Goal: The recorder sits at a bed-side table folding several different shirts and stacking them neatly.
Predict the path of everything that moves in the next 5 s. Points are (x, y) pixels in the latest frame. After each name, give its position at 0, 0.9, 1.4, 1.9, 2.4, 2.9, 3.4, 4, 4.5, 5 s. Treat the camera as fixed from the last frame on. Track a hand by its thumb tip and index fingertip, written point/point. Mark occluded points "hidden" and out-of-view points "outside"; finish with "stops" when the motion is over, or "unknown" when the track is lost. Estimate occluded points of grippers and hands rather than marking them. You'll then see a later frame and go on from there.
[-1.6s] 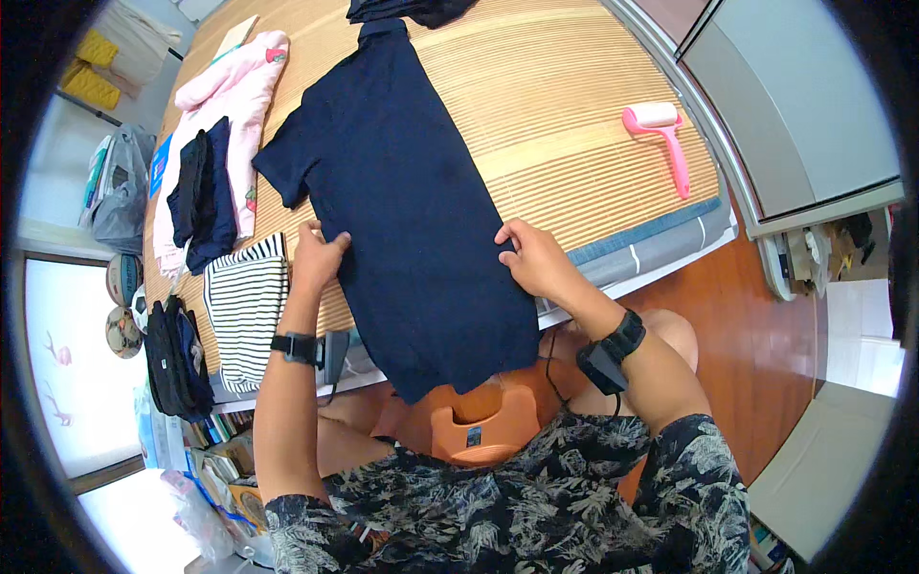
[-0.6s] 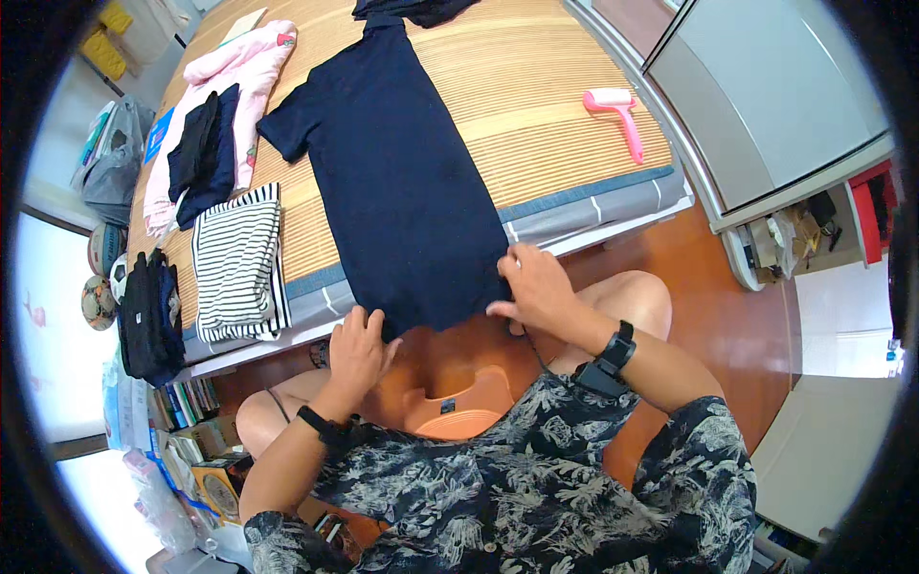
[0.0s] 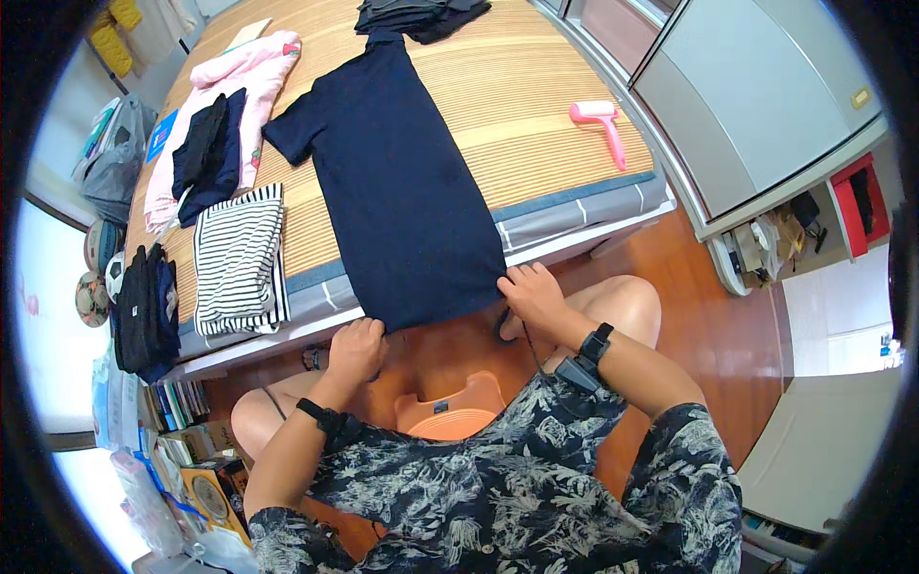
left hand: (382, 341)/(376, 339) (377, 349)/(380, 362) (153, 336)/(157, 339) (133, 420)/(139, 429) (211, 177)/(212, 175) (296, 149)/(286, 166) (320, 127)/(317, 108) (360, 169)/(359, 152) (366, 170)/(363, 142) (358, 178)/(357, 162)
right hand: (508, 295)/(509, 289) (493, 287)/(500, 300) (505, 219)/(518, 232) (765, 125)/(771, 141) (569, 32)/(573, 34) (338, 138)/(340, 112) (342, 132)/(341, 112) (368, 97)/(377, 89) (377, 80)/(367, 71) (376, 76)/(366, 73)

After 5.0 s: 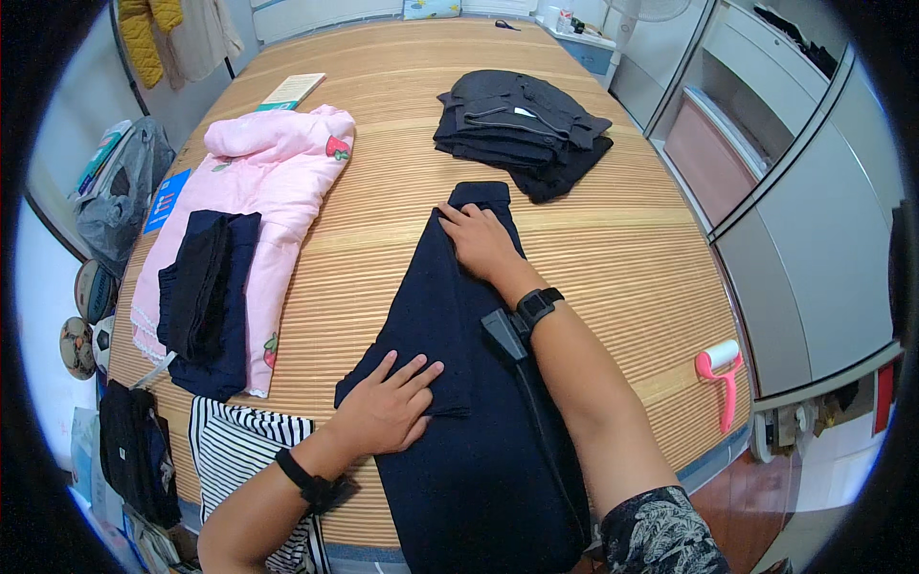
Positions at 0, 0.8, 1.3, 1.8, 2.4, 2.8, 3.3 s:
navy short-sleeved mock-neck shirt: (474, 373) (481, 365) (481, 458) (476, 454) (477, 453) (474, 460) (475, 461)
right hand: (458, 234)/(444, 222) (504, 179)/(499, 175) (563, 414)/(550, 412) (534, 389)/(535, 386) (512, 403)/(510, 398) (538, 431)/(504, 427) (549, 417)/(514, 413)

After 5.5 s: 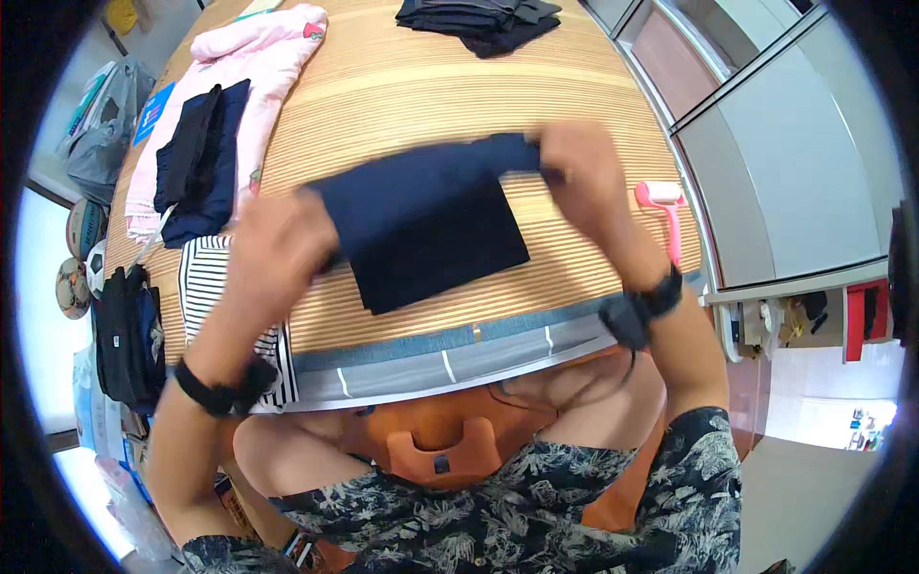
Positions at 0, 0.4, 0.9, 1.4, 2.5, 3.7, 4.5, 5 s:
navy short-sleeved mock-neck shirt: (428, 215) (432, 257) (431, 270) (431, 275) (407, 312) (237, 324) (235, 314) (235, 314)
left hand: (317, 245)/(324, 229) (383, 372)/(392, 339) (405, 248)/(395, 203) (432, 263)/(431, 216) (295, 321)/(269, 293) (262, 319)/(250, 275) (254, 320)/(239, 279) (251, 342)/(236, 301)
right hand: (535, 163)/(534, 154) (533, 306)/(525, 293) (450, 235)/(458, 183) (435, 245)/(440, 192) (512, 254)/(508, 195) (353, 237)/(370, 208) (757, 175)/(756, 174) (558, 87)/(554, 78)

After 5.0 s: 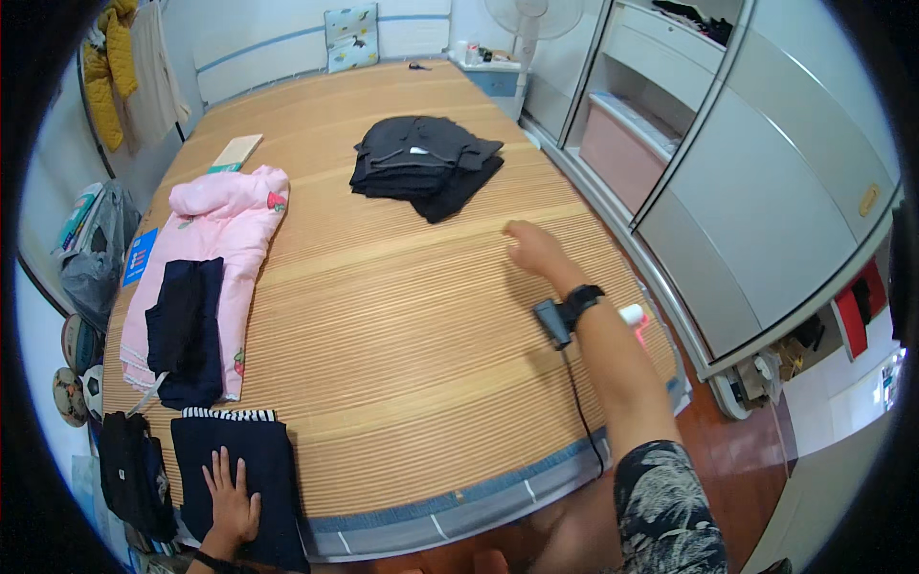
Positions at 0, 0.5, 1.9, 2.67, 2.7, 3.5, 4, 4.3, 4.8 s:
left hand: (257, 499)/(238, 462) (245, 499)/(231, 463) outside/(553, 558) outside/(543, 558) outside/(548, 559) (277, 546)/(271, 536) (253, 467)/(241, 433) (249, 473)/(241, 438) (243, 474)/(237, 443)
right hand: (511, 242)/(506, 232) (485, 262)/(481, 257) (386, 478)/(380, 470) (387, 479)/(376, 462) (382, 475)/(375, 460) (584, 363)/(580, 359) (578, 234)/(576, 199) (488, 240)/(486, 220) (455, 234)/(452, 224)

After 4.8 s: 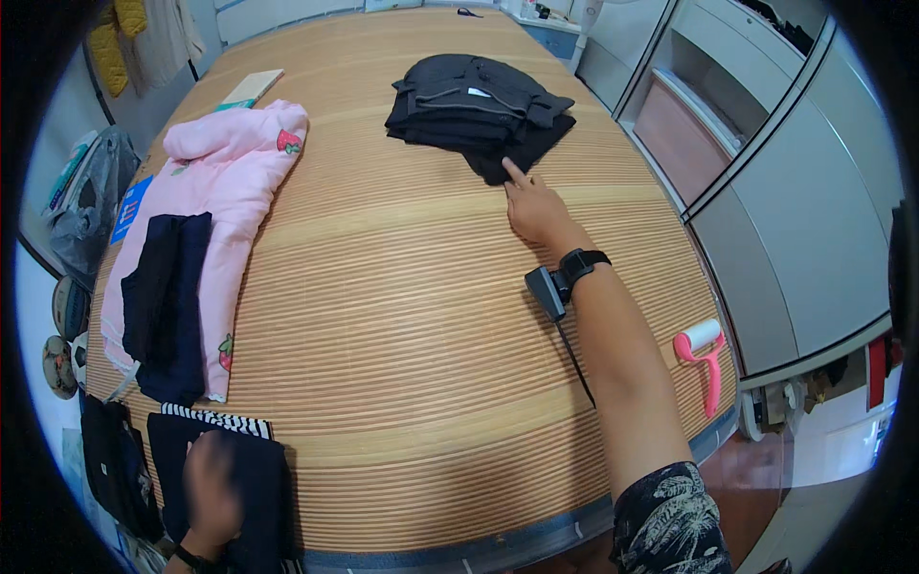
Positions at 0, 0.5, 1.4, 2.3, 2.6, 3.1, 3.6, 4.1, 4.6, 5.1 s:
dark gray collared button shirt: (478, 88) (496, 110) (542, 320) (614, 62) (509, 168) stops
folded black shorts: (510, 158) (534, 205) (514, 469) (514, 469) (539, 407) (530, 394) (628, 230) (588, 237) stops
soft gray garment: hidden hidden hidden (458, 191) (373, 224) (373, 224) (373, 224) (359, 211) (405, 328) (709, 143)
dark navy garment: hidden (450, 168) (432, 364) (454, 15) (421, 126) stops
left hand: (233, 489)/(225, 449) (239, 485)/(231, 446) (238, 474)/(231, 433) (241, 474)/(233, 435) (241, 471)/(234, 432) (243, 472)/(235, 433) (244, 475)/(235, 434) (246, 485)/(237, 443) (244, 483)/(235, 441) (246, 476)/(237, 436)
right hand: (513, 201)/(510, 188) (542, 259)/(537, 248) (565, 407)/(563, 352) (718, 122)/(696, 92) (599, 354)/(623, 315) (581, 355)/(591, 335) (646, 265)/(678, 234) (388, 274)/(393, 236) (492, 195)/(456, 190) (803, 170)/(793, 164)

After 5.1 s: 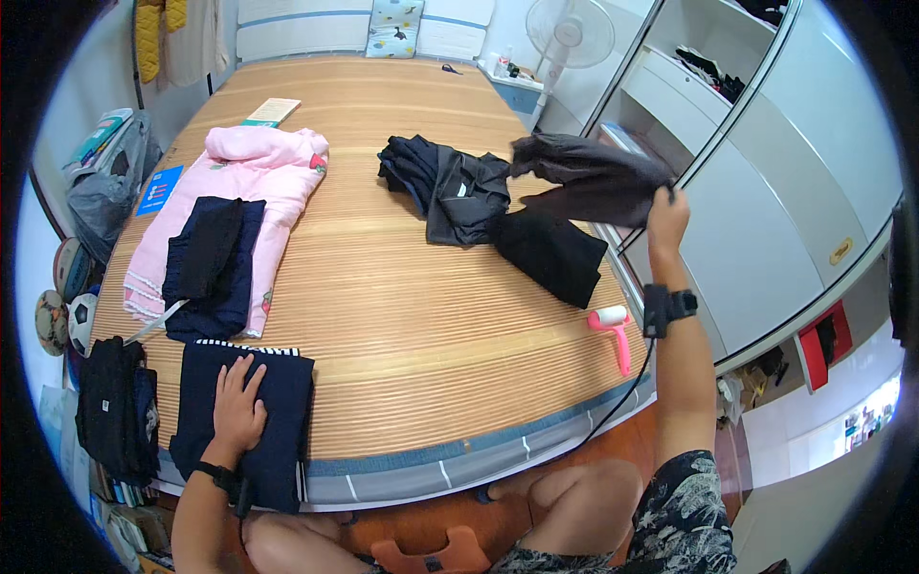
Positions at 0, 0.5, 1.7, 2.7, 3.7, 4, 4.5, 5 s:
dark gray collared button shirt: (468, 195) (468, 195) (835, 467) (406, 406) (405, 423) stops
soft gray garment: (600, 179) (576, 247) stops
left hand: (260, 406)/(260, 369) (253, 415)/(253, 377) (257, 507)/(259, 480) (399, 445)/(392, 428) (390, 442)/(394, 430) (397, 449)/(400, 435) stops
right hand: (662, 187)/(661, 185) (459, 236)/(465, 218) (851, 142)/(836, 135) (454, 425)/(445, 411) (432, 444)/(421, 434) (439, 451)/(425, 445) (433, 426)/(436, 421) (423, 436)/(422, 424)

